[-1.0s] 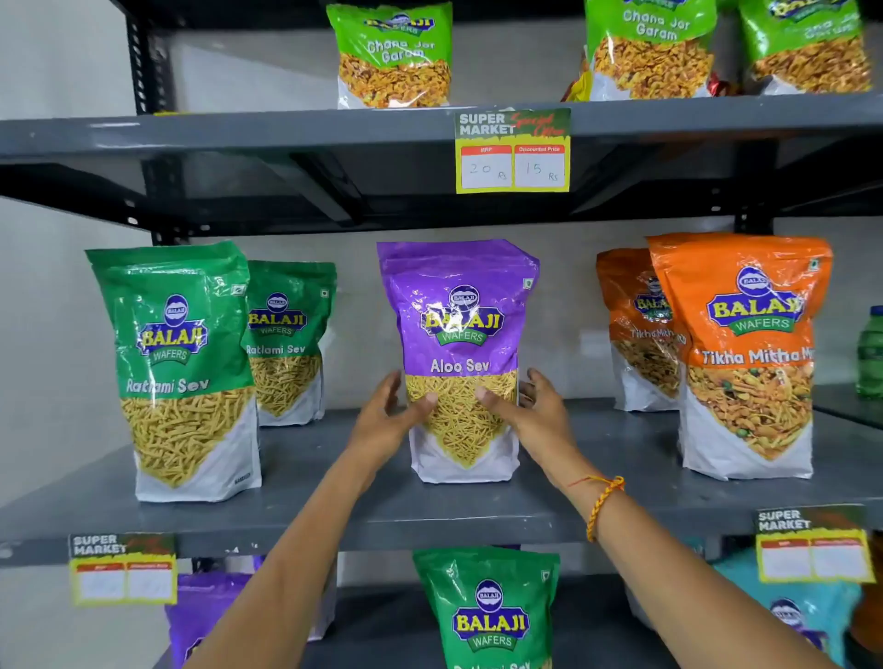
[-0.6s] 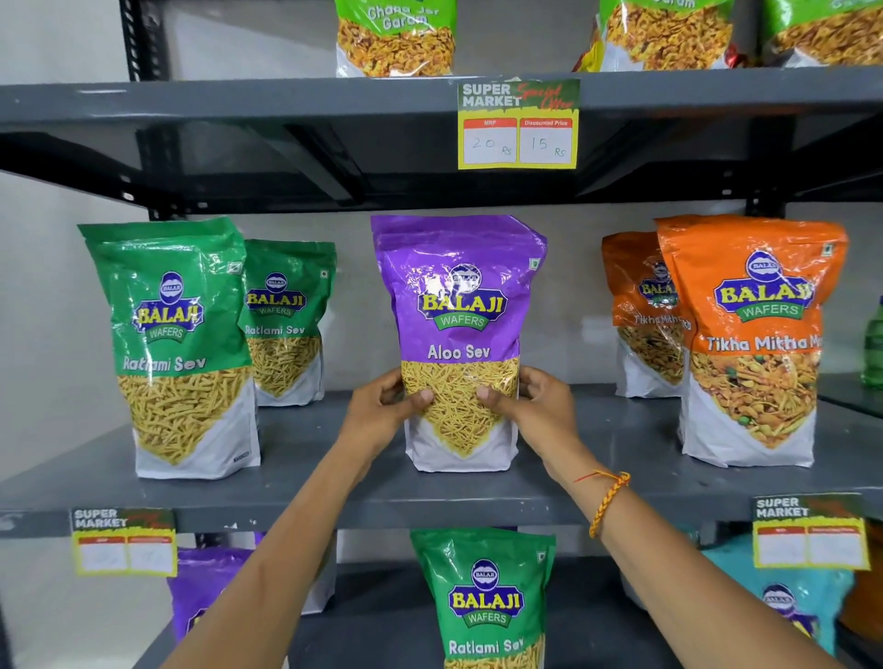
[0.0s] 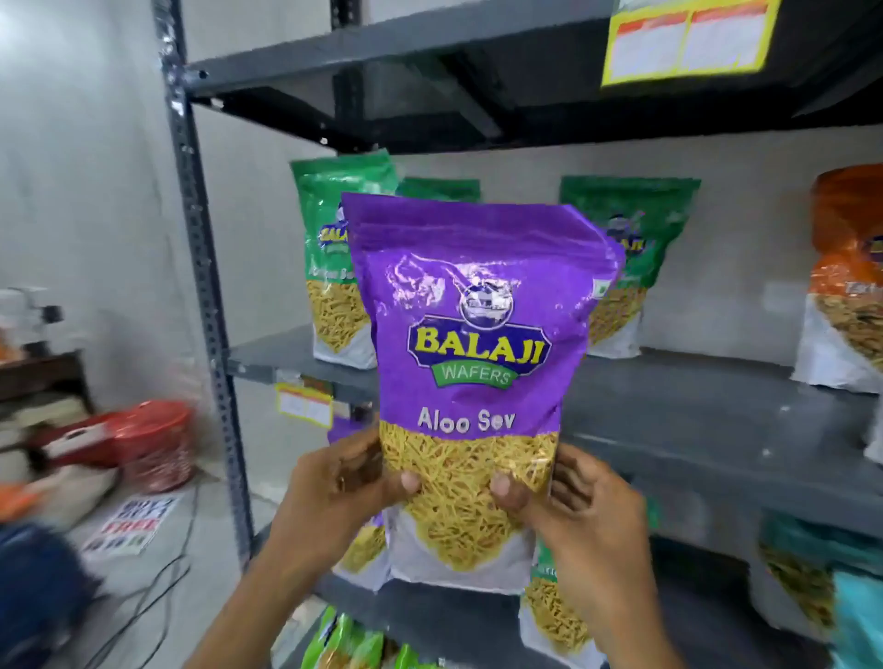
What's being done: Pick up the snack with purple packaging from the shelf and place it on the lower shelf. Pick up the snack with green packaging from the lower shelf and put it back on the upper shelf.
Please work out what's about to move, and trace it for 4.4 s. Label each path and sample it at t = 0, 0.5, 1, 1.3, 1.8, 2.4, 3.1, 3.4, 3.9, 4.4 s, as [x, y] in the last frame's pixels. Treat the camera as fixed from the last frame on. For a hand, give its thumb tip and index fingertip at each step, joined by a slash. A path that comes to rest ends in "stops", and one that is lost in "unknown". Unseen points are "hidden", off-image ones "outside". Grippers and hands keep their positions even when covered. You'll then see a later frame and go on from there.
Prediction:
purple Balaji Aloo Sev snack pouch: [470, 397] [422, 579] [450, 523] stops
green Balaji Ratlami Sev snack pouch: [556, 596] [556, 596] [556, 596] [556, 596] [570, 549] [603, 578] [676, 499] [645, 261] [605, 271] [603, 274]
left hand: [425, 484]/[428, 435] [398, 657]/[385, 610] [426, 567]/[422, 529] [429, 564]/[426, 522] [511, 606]/[502, 567] [567, 615]/[566, 601] [630, 589]/[614, 567] [574, 353]/[588, 346] [558, 323]/[561, 314] [573, 351]/[571, 337]
right hand: [495, 501]/[513, 455] [442, 654]/[458, 612] [457, 562]/[473, 548] [458, 552]/[477, 543] [587, 587]/[612, 584] [623, 645]/[628, 627] [734, 633]/[768, 582] [687, 372]/[714, 339] [633, 330]/[641, 316] [611, 350]/[628, 337]

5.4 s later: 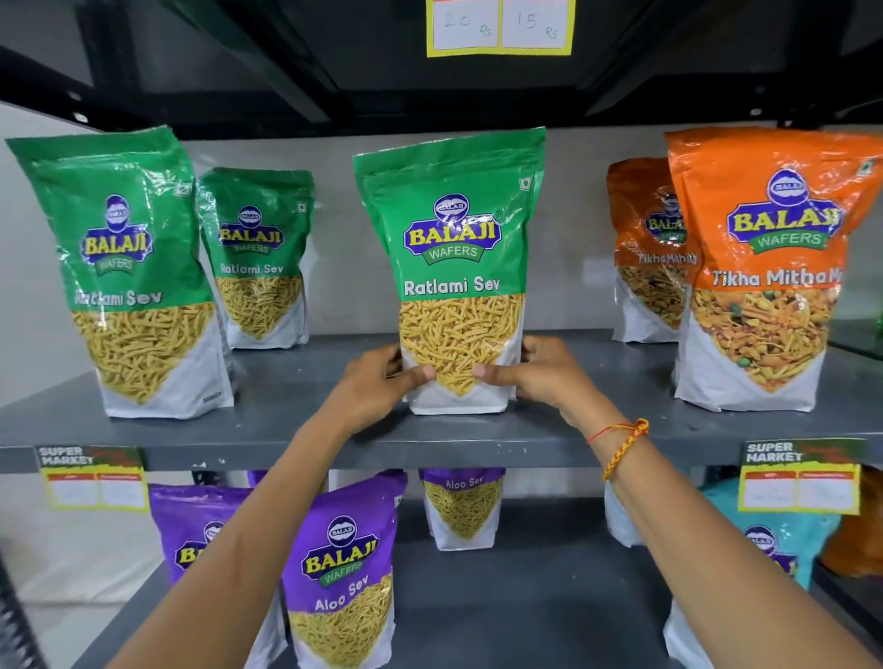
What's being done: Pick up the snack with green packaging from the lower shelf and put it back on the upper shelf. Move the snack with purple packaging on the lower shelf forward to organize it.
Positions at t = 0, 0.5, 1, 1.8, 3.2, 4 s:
purple Balaji Aloo Sev snack pouch: [341, 577] [341, 577] [341, 577] [353, 572] [464, 568] [468, 569]
green Balaji Ratlami Sev snack pouch: [455, 274] [456, 274] [459, 330] stops
left hand: [433, 369]/[431, 356] [433, 370]/[431, 361] [391, 489]/[387, 476] [335, 652]/[319, 605] [456, 626]/[435, 598] [462, 632]/[441, 598]
right hand: [465, 373]/[482, 355] [466, 372]/[483, 352] [408, 448]/[404, 457] [383, 631]/[379, 605] [482, 637]/[488, 615] [482, 646]/[494, 620]

